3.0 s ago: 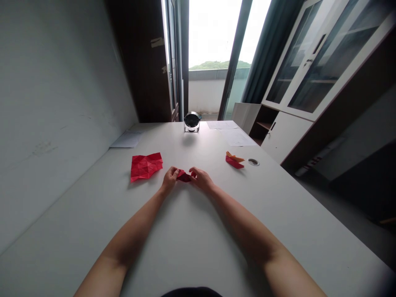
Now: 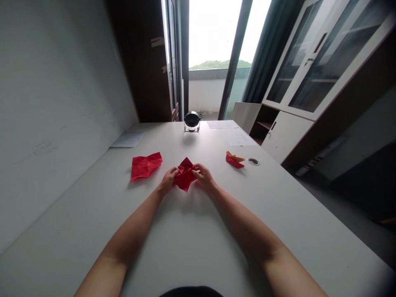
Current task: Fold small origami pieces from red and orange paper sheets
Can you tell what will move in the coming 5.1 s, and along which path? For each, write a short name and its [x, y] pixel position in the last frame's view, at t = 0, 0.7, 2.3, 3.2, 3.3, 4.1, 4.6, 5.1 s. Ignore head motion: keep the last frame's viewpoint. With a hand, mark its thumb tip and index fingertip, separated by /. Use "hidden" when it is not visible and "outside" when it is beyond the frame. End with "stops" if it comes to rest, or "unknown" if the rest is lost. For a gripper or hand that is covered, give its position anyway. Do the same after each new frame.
red origami paper: [186, 175] [187, 176] [192, 173] [194, 172] [194, 172] [193, 168] [191, 167] [191, 171]
left hand: [180, 170]/[180, 172] [181, 171]/[181, 174] [179, 170]/[179, 172] [182, 172]/[181, 170] [181, 171]/[180, 169] [188, 175]/[187, 169] [182, 170]/[183, 168] [178, 167]/[178, 167]
right hand: [193, 171]/[192, 170] [195, 170]/[193, 169] [202, 162]/[199, 164] [199, 164]/[197, 165] [199, 164]/[197, 165] [195, 165]/[193, 167] [195, 167]/[196, 170] [200, 164]/[200, 166]

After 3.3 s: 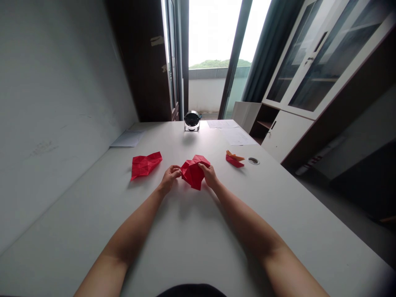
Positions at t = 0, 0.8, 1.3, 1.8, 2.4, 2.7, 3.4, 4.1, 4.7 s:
red origami paper: [194, 172] [193, 167] [191, 166] [191, 170] [191, 171] [177, 157] [150, 168] [149, 166] [149, 165]
left hand: [181, 171]/[180, 168] [189, 174]/[187, 169] [183, 169]/[183, 168] [178, 166]/[178, 167] [178, 166]/[180, 167] [163, 157]/[165, 158] [139, 169]/[132, 161] [135, 163]/[136, 160] [135, 165]/[133, 160]

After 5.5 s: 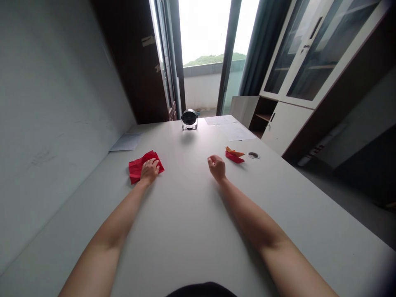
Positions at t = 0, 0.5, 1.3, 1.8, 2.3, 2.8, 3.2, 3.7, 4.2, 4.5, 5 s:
red origami paper: [234, 158] [234, 157] [206, 160] [188, 173] [187, 175] [186, 179] [185, 179] [188, 177] [191, 173] [188, 175] [187, 171]
left hand: [159, 166]/[160, 161] [166, 172]/[166, 167] [176, 172]/[178, 170] [179, 174]/[180, 174] [180, 177]/[181, 178] [181, 172]/[180, 176] [178, 170]/[179, 174] [181, 172]/[181, 174] [185, 180]/[187, 176] [188, 184]/[190, 181] [187, 177]/[189, 177]
right hand: [211, 158]/[210, 160] [236, 161]/[240, 158] [215, 164]/[213, 164] [199, 173]/[195, 174] [196, 175]/[194, 175] [196, 177]/[195, 176] [196, 177]/[195, 178] [199, 171]/[197, 172] [200, 166]/[201, 167] [197, 168]/[199, 167] [197, 168]/[199, 168]

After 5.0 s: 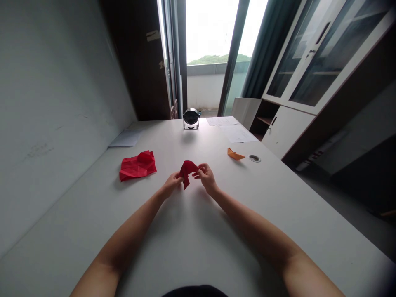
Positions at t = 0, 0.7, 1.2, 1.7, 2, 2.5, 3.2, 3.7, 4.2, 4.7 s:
left hand: [186, 177]/[188, 177] [190, 179]/[187, 179] [181, 170]/[183, 172] [178, 168]/[184, 172] [177, 168]/[182, 170] [176, 167]/[180, 169] [180, 170]/[185, 174] [182, 171]/[184, 175] [181, 171]/[177, 177] [188, 175]/[186, 178]
right hand: [197, 168]/[199, 168] [191, 174]/[190, 175] [195, 170]/[196, 173] [199, 167]/[199, 170] [201, 166]/[203, 168] [199, 170]/[199, 171] [193, 175]/[191, 170] [196, 171]/[195, 173] [201, 168]/[201, 171] [202, 168]/[201, 170]

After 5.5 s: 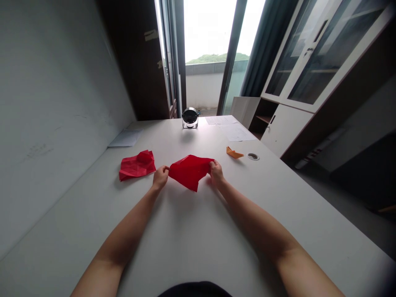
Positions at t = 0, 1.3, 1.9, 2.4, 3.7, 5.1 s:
red origami paper: [190, 171] [137, 164] stops
orange origami paper: [234, 153] [234, 153] [234, 153] [236, 153] [181, 171] [185, 174]
left hand: [168, 170]/[171, 170] [129, 158]/[127, 158] [151, 167]/[147, 159] [152, 165]/[150, 158] [176, 170]/[177, 167] [181, 171]/[182, 172]
right hand: [209, 163]/[208, 162] [200, 165]/[200, 168] [200, 166]/[200, 169] [224, 155]/[225, 153] [190, 175]/[186, 176] [189, 179]/[187, 175]

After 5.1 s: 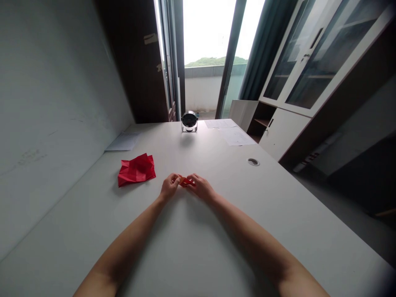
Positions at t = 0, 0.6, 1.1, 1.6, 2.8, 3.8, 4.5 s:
orange origami paper: [184, 181] [181, 184] [183, 182] [189, 189] [192, 191] [180, 187] [186, 185]
left hand: [180, 178]/[181, 179] [174, 174]/[175, 179] [176, 174]/[174, 179] [191, 184]/[193, 185] [193, 189]/[195, 192] unknown
right hand: [188, 185]/[187, 181] [193, 179]/[191, 180] [197, 177]/[194, 176] [200, 174]/[198, 174] [199, 176]/[198, 175] [189, 187]/[185, 187] [188, 184]/[186, 182]

